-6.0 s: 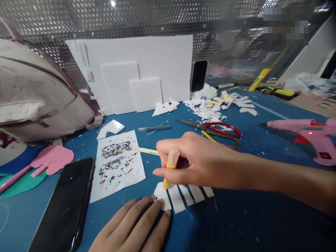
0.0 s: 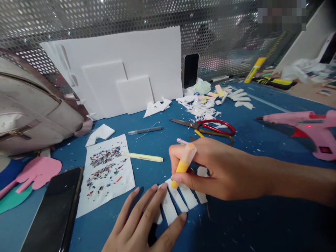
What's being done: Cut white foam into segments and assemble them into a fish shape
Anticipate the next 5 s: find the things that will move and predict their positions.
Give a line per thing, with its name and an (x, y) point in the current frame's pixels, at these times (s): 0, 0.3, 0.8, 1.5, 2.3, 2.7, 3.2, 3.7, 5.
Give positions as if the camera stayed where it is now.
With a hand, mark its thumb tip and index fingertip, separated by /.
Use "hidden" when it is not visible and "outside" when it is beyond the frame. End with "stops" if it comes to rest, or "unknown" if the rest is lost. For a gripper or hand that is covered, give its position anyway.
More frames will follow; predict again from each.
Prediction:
yellow marker with translucent cap: (183, 165) (181, 174) (180, 176) (186, 168) (184, 192) (185, 194) (182, 189) (185, 175) (192, 153)
right hand: (174, 179)/(181, 179) (175, 186)/(188, 186) (173, 188)/(192, 186) (176, 184)/(188, 186) (176, 196)/(194, 197) (178, 203)/(197, 204) (178, 198)/(199, 195) (178, 189)/(196, 190) (179, 166)/(192, 174)

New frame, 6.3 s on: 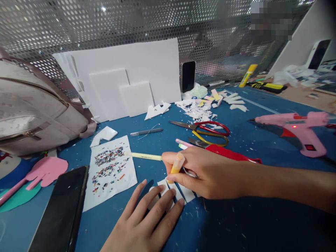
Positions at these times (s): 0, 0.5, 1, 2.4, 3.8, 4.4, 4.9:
yellow marker with translucent cap: (176, 167) (176, 168) (176, 168) (195, 153) (188, 166) stops
left hand: (167, 222)/(183, 202) (166, 223)/(183, 203) (166, 224)/(183, 203) (186, 248)/(194, 197) (177, 215)/(194, 194) (183, 225)/(195, 195) (181, 228)/(192, 195)
right hand: (169, 177)/(179, 179) (169, 177)/(181, 177) (169, 177)/(183, 179) (186, 162)/(191, 167) (184, 172)/(188, 178) stops

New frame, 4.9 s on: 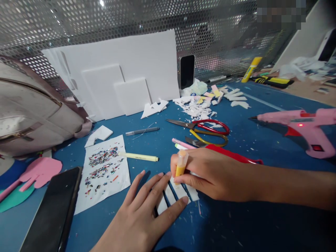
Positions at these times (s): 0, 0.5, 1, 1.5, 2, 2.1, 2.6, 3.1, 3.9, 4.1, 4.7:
yellow marker with translucent cap: (181, 167) (181, 166) (182, 165) (184, 165) (187, 164) (188, 164) (191, 165) (188, 167) (182, 168) stops
left hand: (174, 234)/(186, 200) (175, 234)/(187, 200) (173, 228)/(187, 200) (174, 230)/(187, 200) (175, 238)/(186, 201) (175, 237)/(186, 201) (175, 240)/(187, 202) (177, 245)/(187, 201) (176, 242)/(186, 200) outside/(187, 201) outside/(186, 199)
right hand: (175, 178)/(183, 183) (175, 177)/(182, 182) (176, 176)/(183, 181) (178, 176)/(184, 181) (179, 178)/(185, 181) (180, 178)/(186, 181) (182, 180)/(187, 185) (180, 180)/(185, 185) (176, 179)/(183, 184) stops

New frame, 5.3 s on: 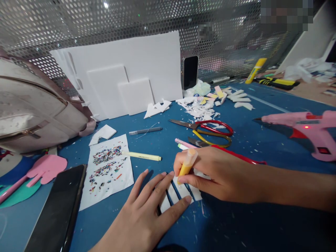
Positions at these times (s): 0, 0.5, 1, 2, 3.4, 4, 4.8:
right hand: (180, 179)/(184, 182) (181, 176)/(187, 179) (181, 177)/(191, 179) (182, 175)/(187, 178) (180, 180)/(181, 181) stops

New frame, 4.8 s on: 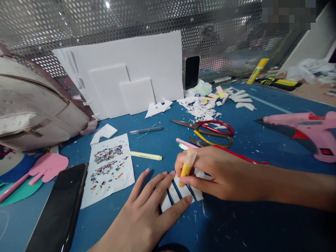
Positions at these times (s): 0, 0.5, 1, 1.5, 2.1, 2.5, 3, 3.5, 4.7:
left hand: outside/(190, 199) outside/(190, 199) outside/(193, 204) outside/(196, 210) unknown
right hand: (181, 180)/(182, 180) (180, 182)/(185, 182) (184, 168)/(181, 169) (186, 174)/(181, 171) (184, 180)/(186, 182) (183, 181)/(182, 181) (182, 180)/(181, 181) (182, 183)/(182, 181) (184, 182)/(189, 183)

